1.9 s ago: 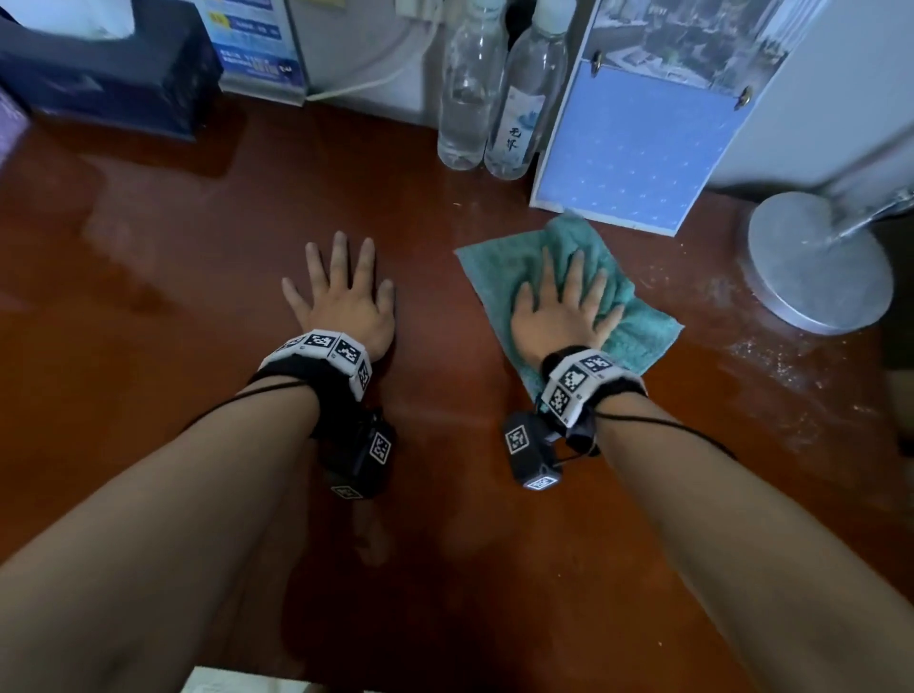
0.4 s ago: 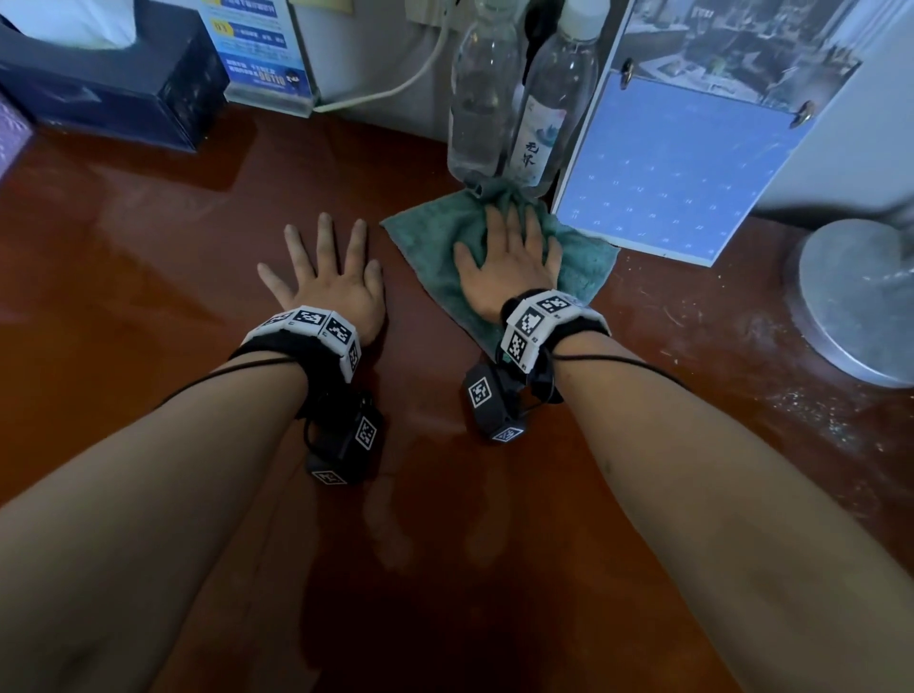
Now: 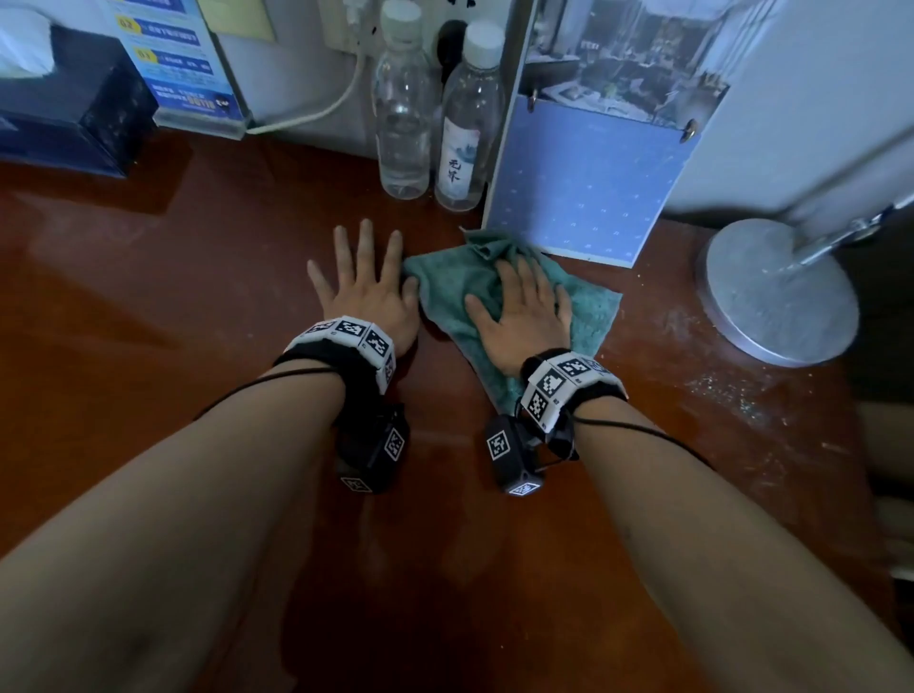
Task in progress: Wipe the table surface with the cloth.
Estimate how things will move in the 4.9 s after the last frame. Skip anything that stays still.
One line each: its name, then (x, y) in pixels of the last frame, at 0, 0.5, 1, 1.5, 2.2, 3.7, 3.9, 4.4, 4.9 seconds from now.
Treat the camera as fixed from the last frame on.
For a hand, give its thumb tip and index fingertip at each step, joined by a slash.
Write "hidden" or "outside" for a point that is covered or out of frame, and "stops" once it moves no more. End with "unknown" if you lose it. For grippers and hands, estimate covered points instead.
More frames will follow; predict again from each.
teal cleaning cloth: (511, 302) (602, 316) (648, 268) (656, 259) (661, 312) (813, 440) (755, 416) (817, 464) (817, 451)
left hand: (413, 274)/(396, 230) (499, 284)/(483, 240) (516, 278)/(481, 236) (516, 278)/(482, 235) (521, 288)/(485, 246) (674, 348)/(626, 295) (657, 347)/(629, 294) (634, 371)/(604, 313) (637, 372)/(608, 317)
right hand: (474, 294)/(500, 258) (568, 307)/(588, 272) (637, 262)/(656, 216) (625, 263)/(660, 211) (649, 296)/(659, 260) (829, 427)/(867, 415) (690, 390)/(717, 363) (773, 422)/(820, 414) (784, 429)/(825, 412)

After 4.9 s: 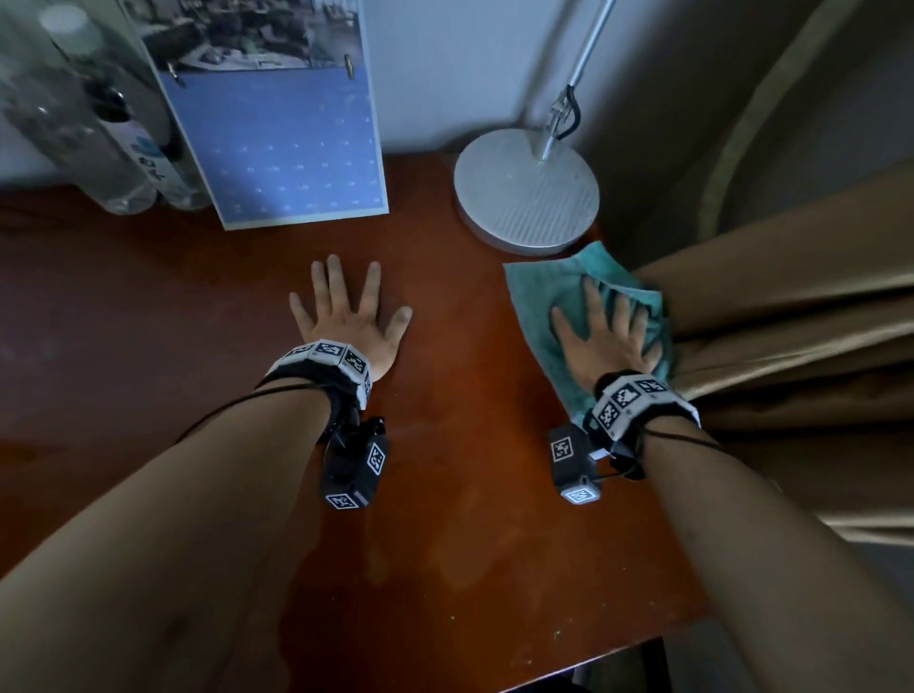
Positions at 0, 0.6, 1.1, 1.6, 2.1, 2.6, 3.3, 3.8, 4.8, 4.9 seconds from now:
teal cleaning cloth: (590, 319) (621, 382) (622, 438) (517, 483) (576, 544) (560, 501) (514, 475) (444, 520) (500, 510) (513, 514)
left hand: (408, 305)/(375, 264) (455, 335)/(432, 282) (433, 398)/(419, 341) (404, 454)/(398, 393) (539, 510)/(533, 426) (629, 557)/(609, 464) (570, 514)/(538, 425) (494, 569)/(460, 463) (599, 547)/(550, 452) (613, 561)/(576, 466)
right hand: (555, 310)/(591, 283) (588, 370)/(629, 339) (574, 434)/(618, 397) (443, 492)/(489, 437) (703, 515)/(692, 482) (681, 471)/(668, 477) (669, 492)/(670, 444) (659, 501)/(664, 450) (626, 494)/(634, 440) (627, 495)/(637, 441)

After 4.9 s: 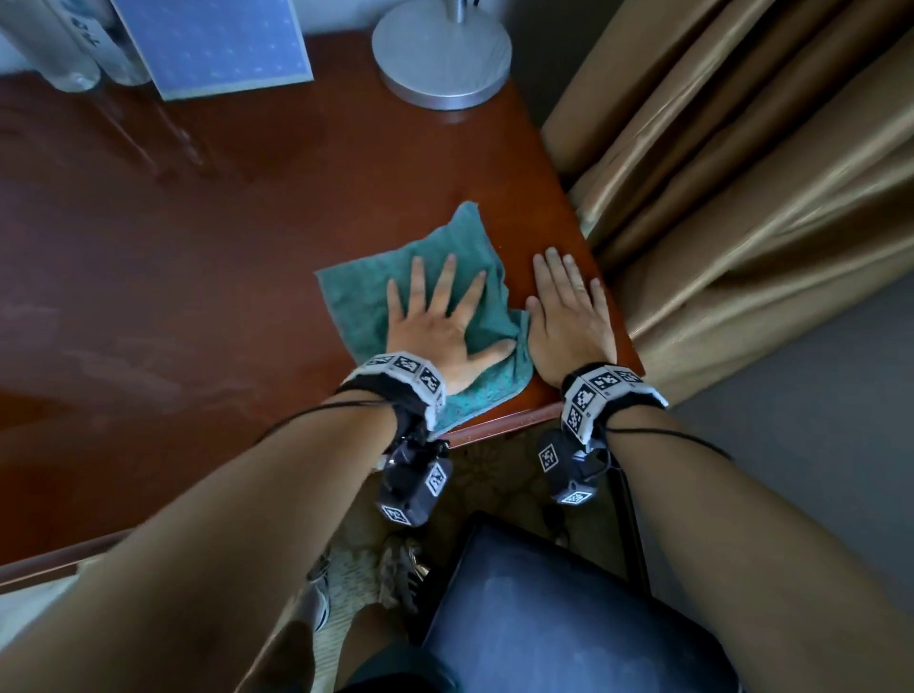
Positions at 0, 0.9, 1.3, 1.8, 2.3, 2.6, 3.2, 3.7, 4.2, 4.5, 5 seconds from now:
teal cleaning cloth: (428, 314) (353, 213) (390, 215) (447, 159) (493, 149) (502, 166) (460, 184) (488, 180) (506, 211) (550, 307) (404, 345)
left hand: (516, 342)/(486, 274) (399, 223)/(360, 180) (457, 229)/(440, 179) (483, 167)/(481, 126) (528, 147)/(535, 113) (549, 185)/(561, 161) (402, 142)/(397, 104) (389, 165)/(381, 132) (389, 174)/(383, 139) (430, 255)/(426, 218) (278, 267)/(277, 223)
right hand: (535, 297)/(544, 253) (548, 288)/(572, 248) (528, 226)/(558, 186) (533, 232)/(563, 198) (532, 228)/(563, 196) (536, 230)/(570, 200) (468, 136)/(476, 142) (463, 138)/(490, 113) (483, 188)/(514, 161) (529, 286)/(563, 257) (344, 314)/(364, 280)

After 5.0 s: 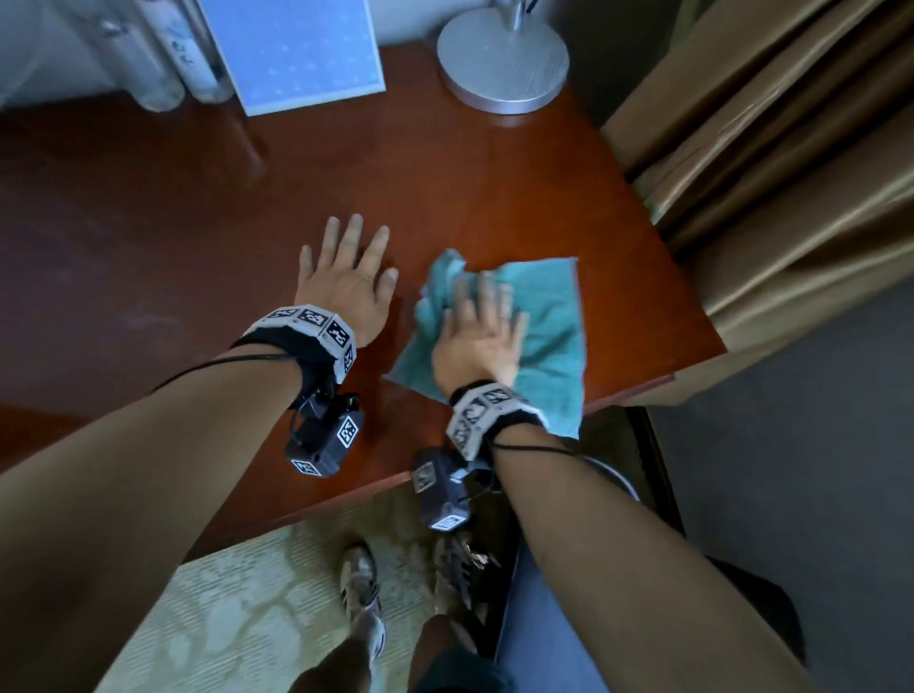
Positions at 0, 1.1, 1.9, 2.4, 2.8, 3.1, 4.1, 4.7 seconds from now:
teal cleaning cloth: (503, 336) (443, 355) (359, 364) (268, 371) (327, 370) (497, 354) (389, 313) (431, 249)
left hand: (391, 268)/(382, 227) (510, 391)/(515, 341) (421, 369)/(408, 318) (301, 368)/(270, 321) (401, 390)/(376, 328) (562, 398)/(550, 330) (444, 327)/(420, 271) (495, 268)/(482, 217)
right hand: (448, 309)/(460, 277) (550, 311)/(562, 270) (546, 308)/(559, 266) (338, 338)/(330, 292) (508, 281)/(516, 235) (618, 307)/(636, 267) (512, 303)/(521, 261) (517, 218)/(527, 179)

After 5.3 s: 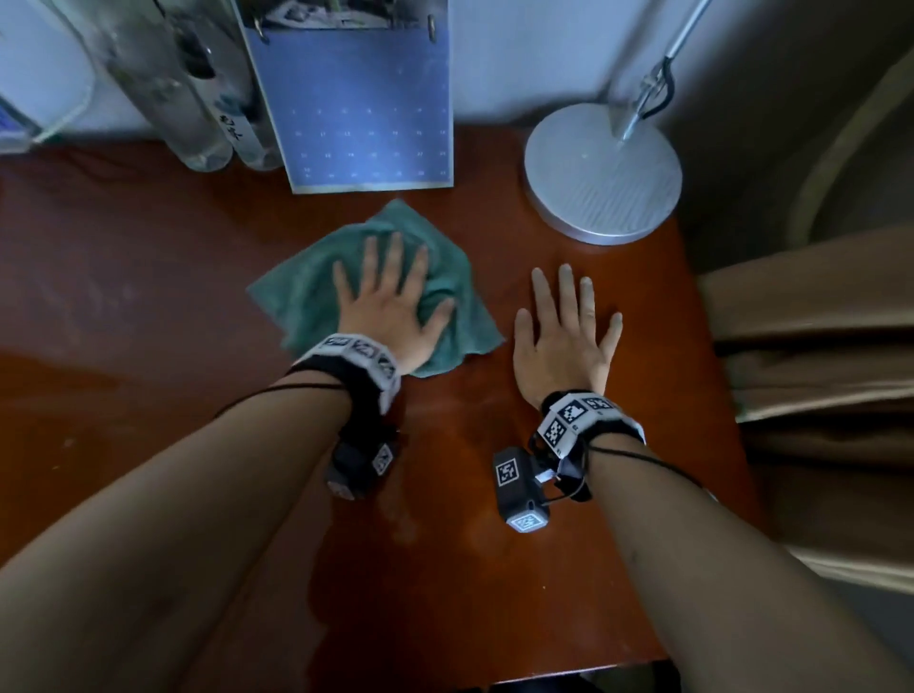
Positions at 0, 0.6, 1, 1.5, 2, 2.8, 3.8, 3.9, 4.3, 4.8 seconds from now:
teal cleaning cloth: (377, 291) (246, 286) (272, 283) (185, 257) (83, 254) (63, 303) (284, 458) (271, 462) (114, 491) (148, 516)
left hand: (452, 297)/(425, 244) (297, 288)/(266, 241) (342, 289)/(322, 238) (254, 256)/(249, 209) (124, 253)/(116, 207) (117, 306)/(101, 260) (355, 501)/(366, 428) (326, 495)/(336, 423) (211, 483)/(182, 424) (205, 526)/(191, 458)
right hand: (528, 312)/(541, 270) (531, 310)/(543, 268) (363, 267)/(385, 224) (292, 264)/(309, 211) (290, 266)/(313, 223) (386, 339)/(413, 295) (404, 435)/(419, 383) (417, 443)/(429, 391) (417, 448)/(429, 396) (432, 506)/(436, 449)

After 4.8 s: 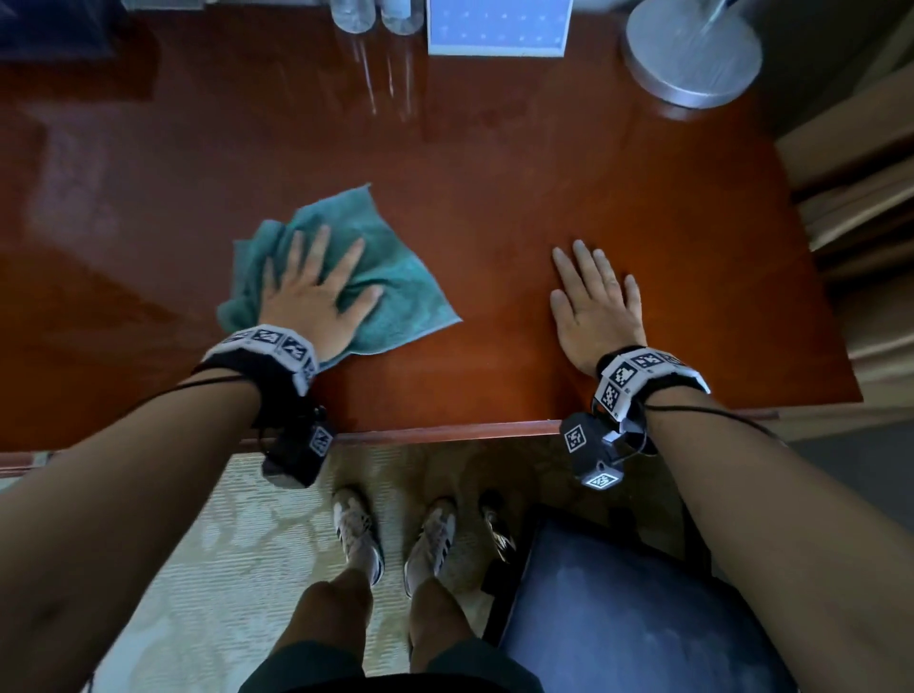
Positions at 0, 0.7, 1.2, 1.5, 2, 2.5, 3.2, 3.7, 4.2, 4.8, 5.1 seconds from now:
teal cleaning cloth: (333, 280) (387, 308) (482, 349) (310, 323) (203, 334) (242, 340) (488, 333) (513, 311) (678, 331) (563, 325) (573, 323)
left hand: (380, 289)/(363, 242) (433, 330)/(427, 275) (556, 396)/(549, 331) (359, 341)/(348, 283) (239, 339)/(240, 289) (152, 348)/(140, 295) (374, 320)/(371, 271) (375, 319)/(372, 272) (377, 318)/(372, 271) (454, 300)/(466, 250) (589, 354)/(601, 301)
right hand: (560, 289)/(562, 248) (572, 305)/(571, 260) (572, 308)/(572, 263) (572, 312)/(583, 267) (383, 310)/(404, 259) (184, 352)/(188, 304) (455, 331)/(475, 283) (463, 307)/(490, 267) (658, 333)/(700, 309) (594, 289)/(603, 260) (650, 325)/(653, 284)

